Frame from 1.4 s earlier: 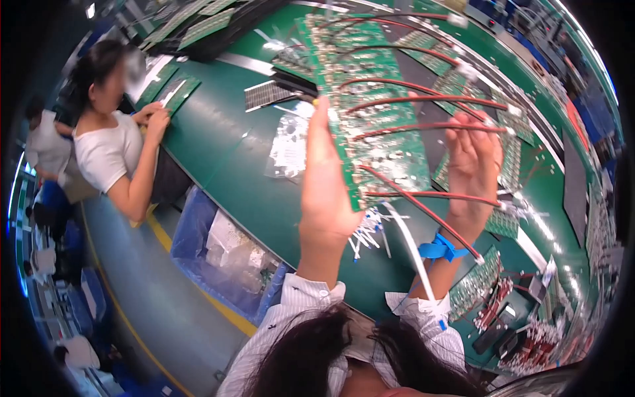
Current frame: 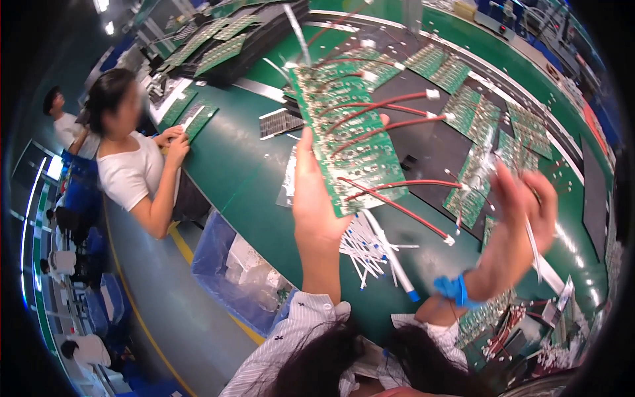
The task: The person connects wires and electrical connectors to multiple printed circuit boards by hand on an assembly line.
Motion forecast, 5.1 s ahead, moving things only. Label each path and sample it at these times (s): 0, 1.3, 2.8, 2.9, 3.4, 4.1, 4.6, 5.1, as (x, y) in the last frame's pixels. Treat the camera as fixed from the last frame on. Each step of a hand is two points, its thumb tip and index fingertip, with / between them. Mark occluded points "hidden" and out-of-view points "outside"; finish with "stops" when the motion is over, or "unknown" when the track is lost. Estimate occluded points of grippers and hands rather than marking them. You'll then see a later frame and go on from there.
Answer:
green circuit board panel with red wires: (345, 137) (364, 135) (366, 142) (371, 145) (370, 156) (370, 158) (375, 157) (372, 162)
white ribbon cable with blue tips: (532, 243) hidden hidden (454, 197) (446, 163) (446, 146) (447, 146) (430, 154)
left hand: (313, 128)/(355, 107) (324, 136)/(364, 109) (328, 134)/(386, 117) (328, 139)/(382, 123) (328, 142)/(380, 130) (332, 141)/(380, 128) (341, 145)/(389, 136) (339, 146)/(381, 137)
right hand: (515, 176)/(519, 176) (421, 153)/(422, 148) (427, 174)/(433, 162) (412, 187)/(416, 177) (392, 203)/(396, 196) (391, 199)/(394, 186) (394, 200)/(398, 189) (393, 199)/(393, 192)

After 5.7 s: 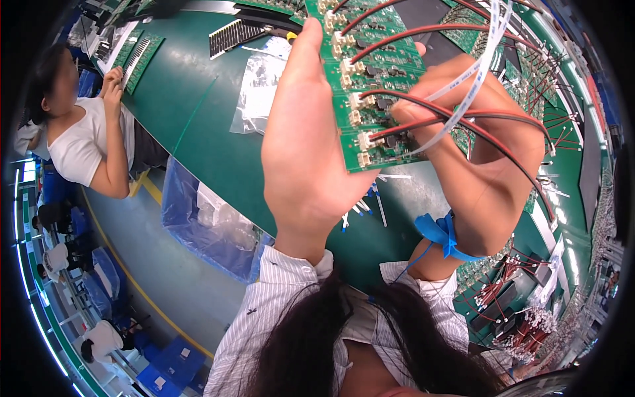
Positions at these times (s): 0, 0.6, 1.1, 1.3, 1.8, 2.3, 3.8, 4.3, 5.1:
green circuit board panel with red wires: (375, 65) (365, 62) (359, 40) (355, 43) (337, 53) (343, 70) (374, 67) (371, 69) (359, 65)
white ribbon cable with blue tips: (469, 69) (442, 42) (400, 19) (369, 14) (342, 21) (392, 40) (404, 51) (408, 56) (459, 49)
left hand: (319, 35)/(386, 17) (307, 31)/(369, 8) (319, 19)/(392, 13) (305, 22)/(378, 7) (291, 40)/(361, 21) (280, 43)/(378, 29) (324, 35)/(391, 36) (329, 41)/(390, 45) (309, 34)/(370, 26)
right hand: (417, 124)/(419, 106) (397, 117)/(402, 103) (390, 107)/(391, 87) (406, 108)/(404, 87) (518, 190)/(469, 149) (449, 167)/(448, 148) (400, 115)/(404, 95) (394, 114)/(395, 89) (397, 113)/(388, 90)

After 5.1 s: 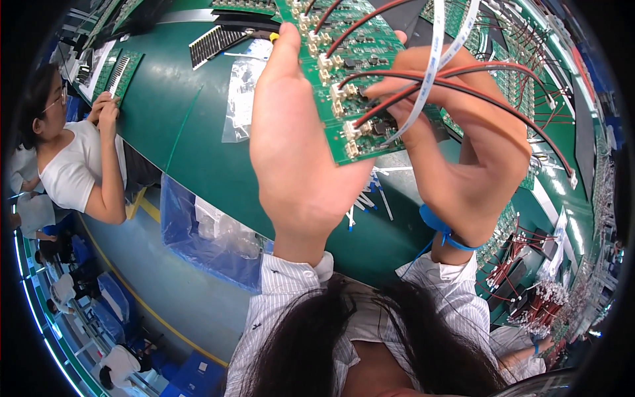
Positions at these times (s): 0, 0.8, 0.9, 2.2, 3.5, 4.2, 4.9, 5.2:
green circuit board panel with red wires: (355, 60) (343, 60) (343, 60) (327, 61) (335, 49) (331, 50) (222, 47) (192, 95)
white ribbon cable with blue tips: (461, 37) (471, 41) (461, 37) (425, 49) (373, 31) (385, 30) (139, 54) (163, 90)
left hand: (297, 32)/(364, 18) (285, 31)/(353, 13) (286, 30)/(354, 11) (272, 27)/(342, 11) (287, 28)/(359, 14) (272, 14)/(345, 5) (168, 54)/outside (127, 95)/(211, 14)
right hand: (401, 108)/(391, 85) (391, 111)/(384, 86) (392, 111)/(386, 85) (375, 108)/(361, 92) (373, 96)/(369, 81) (362, 99)/(361, 90) (386, 100)/(384, 85) (349, 145)/(352, 134)

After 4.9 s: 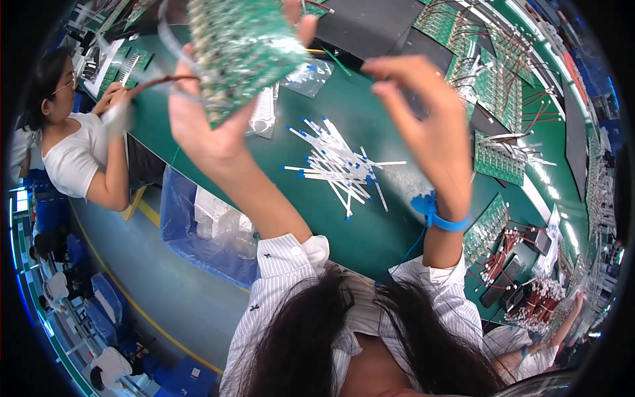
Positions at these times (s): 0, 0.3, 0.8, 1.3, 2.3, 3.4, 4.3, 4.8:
green circuit board panel with red wires: (243, 45) (220, 78) (204, 212) (196, 285) (316, 52) (330, 19) (349, 5) (328, 17)
white ribbon cable with blue tips: (171, 42) (196, 71) (190, 233) (183, 292) (271, 48) (353, 20) (385, 92) (401, 144)
white ribbon cable with blue tips: hidden hidden hidden (353, 91) (424, 53) (414, 59) (471, 116) hidden
left hand: (197, 45)/outside (164, 71)/(241, 15) (171, 227)/(204, 183) (162, 295)/(179, 268) (240, 32)/(347, 14) outside/(353, 0) (233, 8)/outside outside
right hand: (379, 96)/(377, 82) (346, 144)/(349, 134) (347, 132)/(352, 128) (346, 106)/(349, 104) (454, 36)/(440, 30) (434, 68)/(436, 62) (421, 65)/(430, 53) (419, 80)/(410, 44)

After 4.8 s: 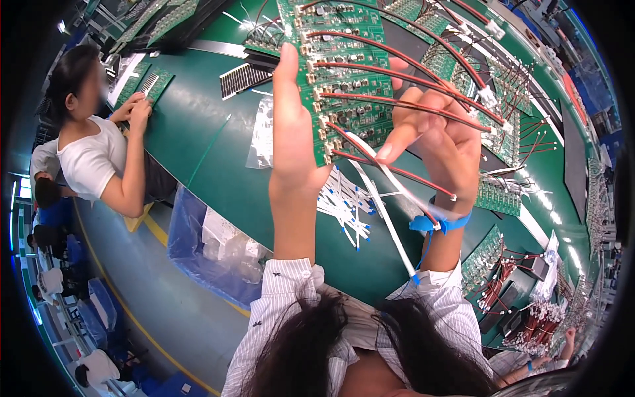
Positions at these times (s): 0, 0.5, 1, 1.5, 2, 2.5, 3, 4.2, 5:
green circuit board panel with red wires: (342, 71) (345, 72) (351, 84) (348, 80) (347, 81) (352, 80) (359, 80) (360, 79) (362, 93)
white ribbon cable with blue tips: (399, 187) (391, 205) (424, 206) (424, 209) (423, 207) (420, 206) (422, 207) (426, 202) (451, 171)
white ribbon cable with blue tips: hidden hidden hidden (432, 95) (428, 89) (427, 85) (429, 78) (419, 66) (388, 68)
left hand: (285, 44)/(365, 42) (288, 54)/(356, 38) (252, 75)/(358, 45) (288, 70)/(347, 44) (286, 67)/(348, 47) (293, 69)/(342, 50) (297, 65)/(354, 48) (308, 64)/(369, 55) (325, 76)/(370, 72)
right hand: (416, 132)/(410, 100) (412, 114)/(412, 88) (379, 123)/(386, 116) (377, 118)/(383, 109) (375, 118)/(376, 104) (374, 124)/(378, 108) (376, 120)/(380, 108) (374, 120)/(378, 105) (374, 113)/(378, 110)

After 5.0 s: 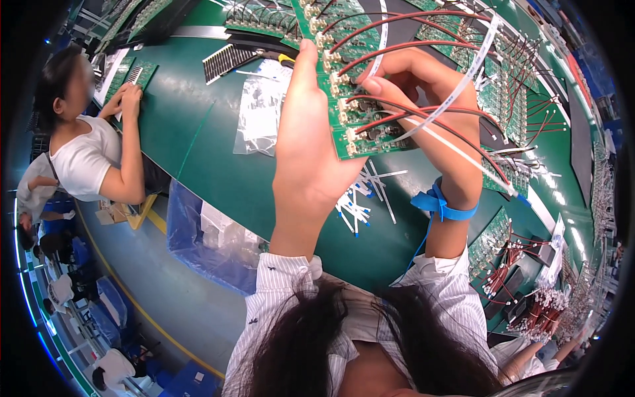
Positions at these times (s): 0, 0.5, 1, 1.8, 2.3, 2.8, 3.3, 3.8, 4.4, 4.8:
green circuit board panel with red wires: (355, 65) (355, 70) (351, 59) (349, 60) (337, 61) (335, 55) (357, 55) (369, 56) (363, 58) (360, 62)
white ribbon cable with blue tips: (461, 155) (460, 174) (448, 193) (444, 187) (439, 183) (434, 172) (427, 181) (451, 199) (429, 183) (423, 189)
white ribbon cable with blue tips: (384, 35) (392, 34) (409, 41) (410, 49) (400, 43) (372, 41) (399, 52) (432, 52) (467, 82) (466, 82)
left hand: (311, 47)/(363, 40) (308, 43)/(368, 36) (294, 45)/(368, 31) (285, 55)/(362, 32) (303, 46)/(356, 27) (281, 37)/(363, 25) (301, 31)/(374, 32) (300, 33)/(376, 24) (326, 68)/(321, 11) (322, 126)/(268, 68)
right hand: (370, 86)/(375, 83) (366, 90)/(377, 84) (374, 102)/(378, 88) (372, 105)/(379, 91) (367, 103)/(363, 94) (366, 103)/(361, 79) (390, 99)/(397, 37) (376, 113)/(408, 43) (371, 124)/(446, 79) (365, 122)/(447, 86)

